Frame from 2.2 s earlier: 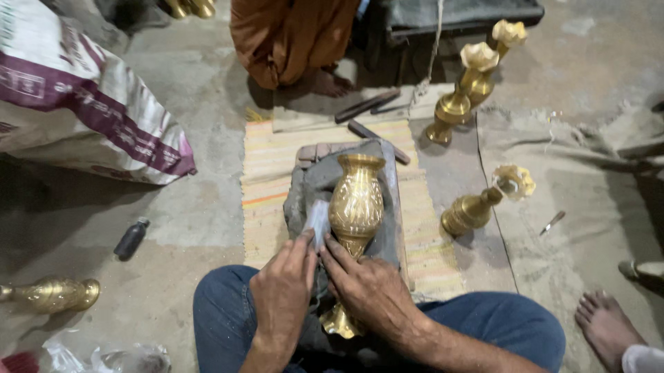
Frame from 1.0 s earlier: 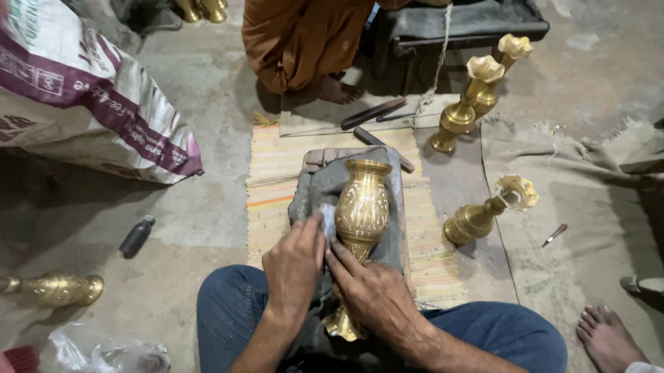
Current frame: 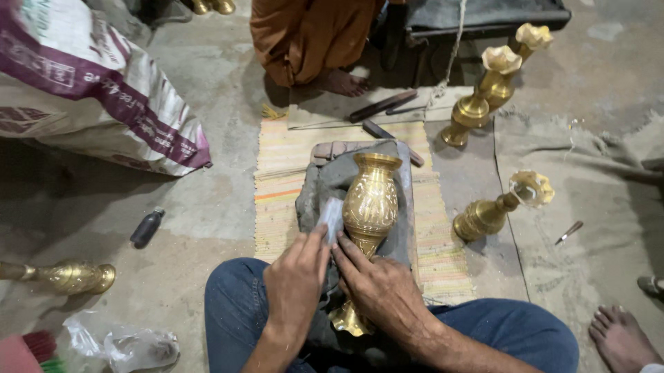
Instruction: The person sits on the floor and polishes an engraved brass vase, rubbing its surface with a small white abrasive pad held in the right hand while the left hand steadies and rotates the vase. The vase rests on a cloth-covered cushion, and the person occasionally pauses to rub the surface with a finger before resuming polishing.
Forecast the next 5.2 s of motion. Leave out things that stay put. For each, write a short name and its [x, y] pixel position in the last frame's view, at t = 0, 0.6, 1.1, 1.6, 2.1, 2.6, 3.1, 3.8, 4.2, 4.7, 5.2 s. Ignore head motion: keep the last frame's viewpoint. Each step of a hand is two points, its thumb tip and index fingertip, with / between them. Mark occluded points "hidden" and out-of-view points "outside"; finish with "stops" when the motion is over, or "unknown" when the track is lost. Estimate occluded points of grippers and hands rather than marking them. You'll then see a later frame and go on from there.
left hand: [326, 248]/[321, 228] [327, 244]/[322, 226] [328, 238]/[324, 221] [329, 235]/[323, 217] [332, 229]/[327, 210] [331, 227]/[326, 208] [332, 225]/[327, 206] [327, 247]/[323, 228] [332, 227]/[327, 210] [329, 232]/[325, 214] [328, 237]/[323, 219]

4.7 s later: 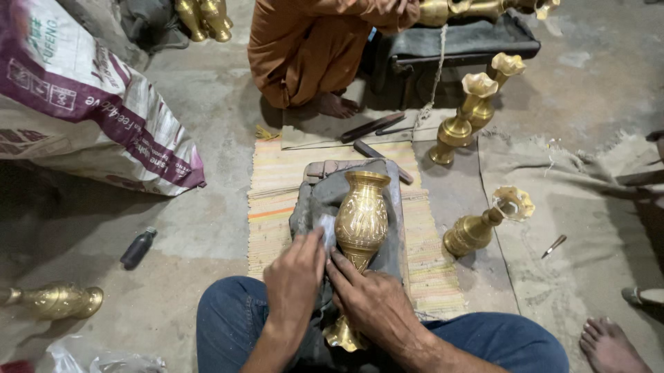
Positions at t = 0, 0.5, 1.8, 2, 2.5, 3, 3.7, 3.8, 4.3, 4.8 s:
left hand: [322, 247]/[318, 230] [321, 252]/[316, 235] [325, 239]/[320, 221] [320, 266]/[315, 247] [320, 265]/[315, 248] [322, 266]/[317, 246] [326, 241]/[321, 224] [322, 257]/[317, 239] [322, 262]/[317, 244] [321, 264]/[316, 245]

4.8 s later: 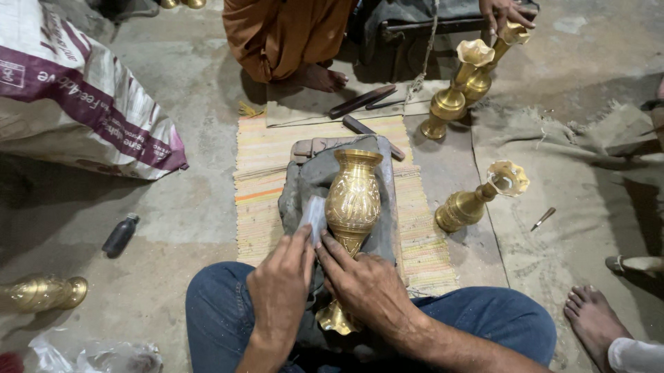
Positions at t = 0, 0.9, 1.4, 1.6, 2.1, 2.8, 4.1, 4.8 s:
left hand: [311, 246]/[305, 227] [310, 242]/[305, 224] [310, 244]/[306, 225] [312, 231]/[308, 214] [312, 229]/[307, 213] [308, 254]/[303, 232] [305, 247]/[300, 229] [305, 244]/[302, 226]
right hand: [330, 280]/[324, 244] [330, 279]/[325, 245] [331, 277]/[326, 246] [331, 279]/[325, 246] [330, 284]/[321, 252] [336, 262]/[319, 254] [320, 289]/[323, 259] [320, 288]/[317, 255]

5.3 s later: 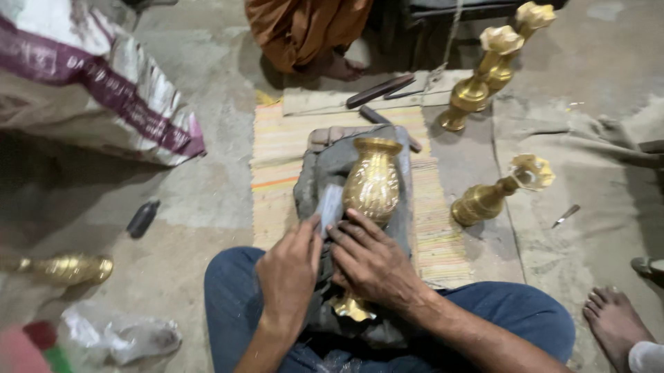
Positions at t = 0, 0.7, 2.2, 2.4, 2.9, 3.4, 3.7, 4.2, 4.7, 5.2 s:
small thin metal engraving tool: hidden hidden [333, 235] [332, 224] [343, 209] [341, 212] [343, 211] [341, 214] [339, 216] [322, 215]
left hand: [320, 231]/[316, 215] [317, 205]/[315, 191] [322, 249]/[330, 235] [331, 232]/[343, 226] [344, 220]/[351, 211] [338, 225]/[344, 214] [340, 227]/[344, 216] [336, 226]/[346, 215] [340, 231]/[335, 214] [319, 224]/[317, 211]
right hand: [334, 269]/[335, 244] [334, 263]/[334, 245] [342, 230]/[333, 203] [344, 224]/[336, 216] [356, 209]/[348, 199] [352, 215]/[343, 200] [351, 216]/[342, 202] [352, 216]/[342, 202] [352, 217]/[342, 202] [353, 222]/[349, 197]

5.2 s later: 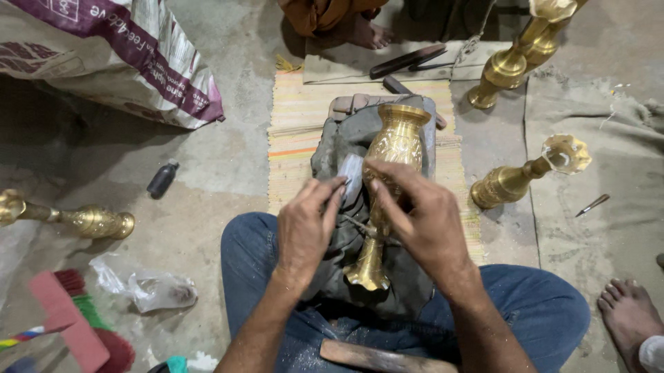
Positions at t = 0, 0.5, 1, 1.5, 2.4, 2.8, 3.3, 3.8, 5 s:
right hand: [376, 190]/[374, 164] [639, 187]/[486, 124] outside/[495, 191] [480, 139]/[390, 123] [471, 139]/[391, 123] [480, 137]/[404, 116] [561, 147]/[489, 119] [364, 220]/[357, 185] [366, 229]/[362, 192]

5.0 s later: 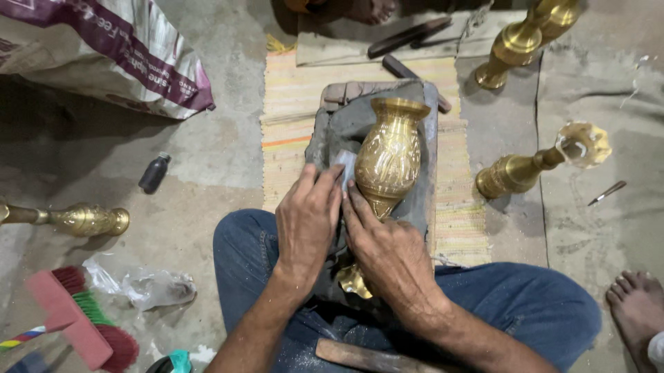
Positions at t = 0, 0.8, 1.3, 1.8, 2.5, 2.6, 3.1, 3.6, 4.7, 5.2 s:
left hand: [338, 192]/[336, 171] [339, 181]/[338, 161] [336, 189]/[335, 167] [337, 189]/[334, 168] [336, 196]/[333, 175] [336, 199]/[334, 179] [340, 193]/[338, 170] [340, 181]/[338, 160] [340, 181]/[337, 161] [336, 177]/[334, 160]
right hand: [360, 235]/[354, 195] [370, 239]/[356, 195] [363, 237]/[355, 194] [367, 239]/[355, 195] [366, 245]/[354, 197] [368, 243]/[355, 195] [369, 238]/[356, 196] [366, 238]/[356, 196] outside [494, 165]/[364, 138]

